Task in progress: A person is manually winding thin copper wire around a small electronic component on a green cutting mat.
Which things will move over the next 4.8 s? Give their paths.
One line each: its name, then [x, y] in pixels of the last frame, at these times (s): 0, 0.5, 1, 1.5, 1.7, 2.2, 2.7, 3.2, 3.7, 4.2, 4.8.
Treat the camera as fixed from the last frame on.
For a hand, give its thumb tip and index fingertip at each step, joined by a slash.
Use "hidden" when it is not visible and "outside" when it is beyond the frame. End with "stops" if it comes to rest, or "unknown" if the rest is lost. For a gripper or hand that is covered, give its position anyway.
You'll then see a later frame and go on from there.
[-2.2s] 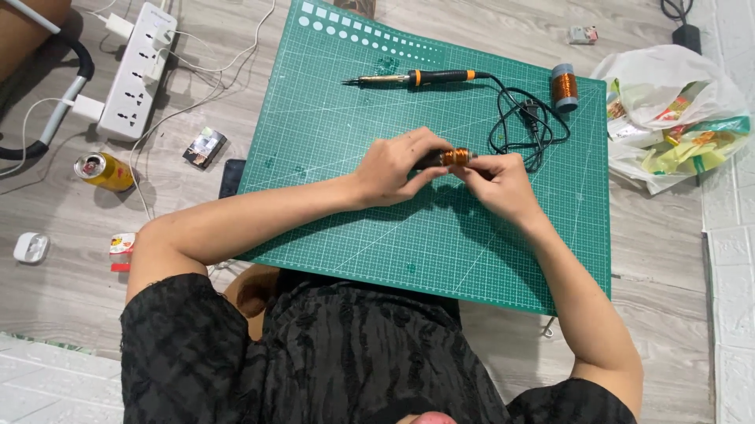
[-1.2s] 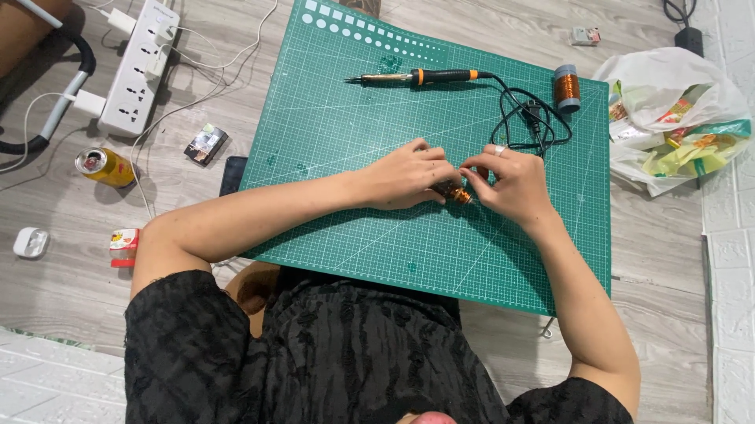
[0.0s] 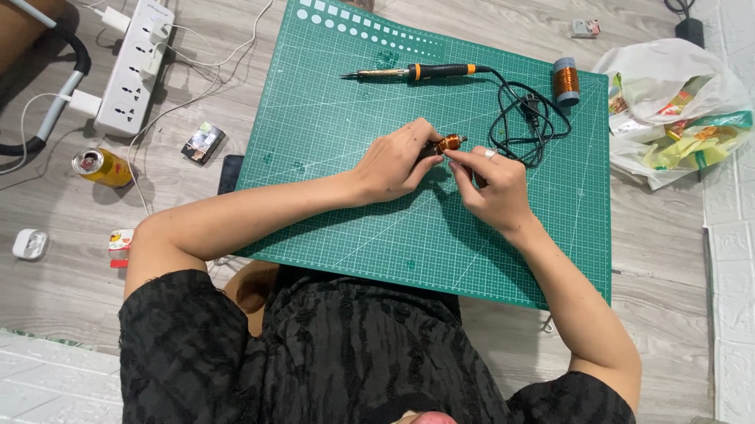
small copper-wound coil with black body: [439, 146] [436, 141] [439, 138] [440, 140] [439, 140] [440, 140] [434, 149] [431, 150] [437, 147] [426, 144] [424, 133]
left hand: [440, 156]/[435, 143] [438, 148]/[436, 136] [437, 145]/[446, 141] [436, 148]/[444, 155] [434, 150]/[440, 162] [438, 147]/[446, 145] [444, 154]/[448, 141] [446, 156]/[446, 132] [442, 152]/[453, 143] [439, 147]/[444, 138] [436, 136]/[436, 122]
right hand: [452, 162]/[444, 159] [457, 157]/[445, 150] [461, 160]/[448, 146] [461, 157]/[450, 149] [464, 157]/[452, 151] [465, 157]/[456, 149] [463, 158]/[453, 153] [451, 165]/[451, 155] [456, 161]/[455, 160] [465, 160]/[452, 157] [474, 157]/[458, 155]

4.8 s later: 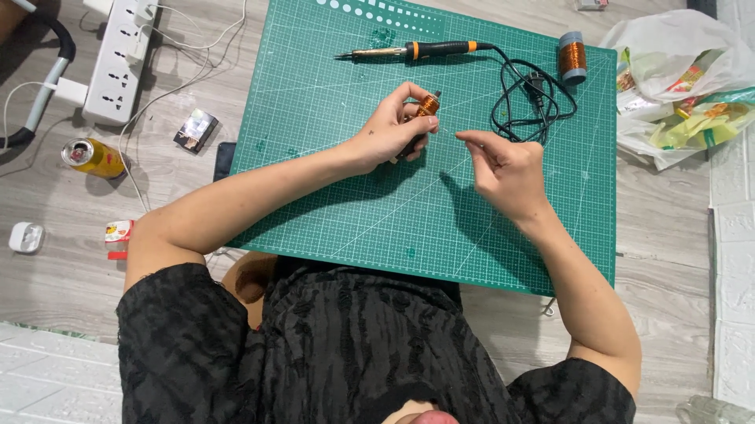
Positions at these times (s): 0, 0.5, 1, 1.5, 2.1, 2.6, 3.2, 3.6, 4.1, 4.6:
small copper-wound coil with black body: [422, 117] [421, 112] [440, 169] [437, 171] [436, 161] stops
left hand: [435, 120]/[435, 104] [428, 113]/[430, 103] [438, 180]/[463, 161] [433, 176]/[449, 157] [437, 171]/[437, 149] stops
right hand: [475, 142]/[458, 139] [461, 150]/[446, 149] [464, 158]/[451, 153] [462, 148]/[464, 147] [456, 151]/[459, 152] stops

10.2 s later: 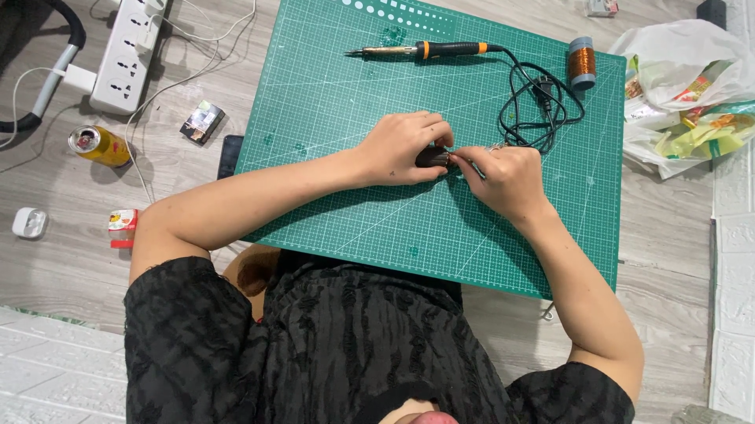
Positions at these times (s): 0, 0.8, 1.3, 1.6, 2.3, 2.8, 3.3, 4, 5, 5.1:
small copper-wound coil with black body: [442, 157] [443, 157] [443, 158] [443, 158] [445, 156] [445, 154] [444, 151] [447, 140] [450, 133] [456, 142]
left hand: [444, 170]/[445, 145] [444, 171]/[445, 145] [444, 171]/[445, 145] [443, 170]/[446, 146] [447, 165]/[449, 145] [448, 164]/[446, 146] [449, 161]/[445, 145] [448, 150]/[446, 135] [452, 143]/[455, 126] [456, 152]/[462, 136]

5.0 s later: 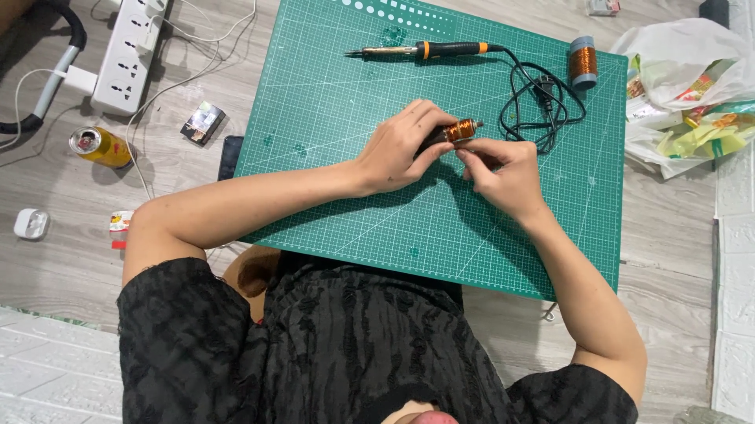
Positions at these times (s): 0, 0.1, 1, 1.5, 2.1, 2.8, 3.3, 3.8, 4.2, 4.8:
small copper-wound coil with black body: [449, 133] [455, 142] [459, 156] stops
left hand: [451, 143]/[454, 127] [456, 153]/[461, 136] [451, 161]/[460, 150] stops
right hand: [463, 152]/[452, 149] [472, 155]/[458, 151] [475, 150]/[468, 146] stops

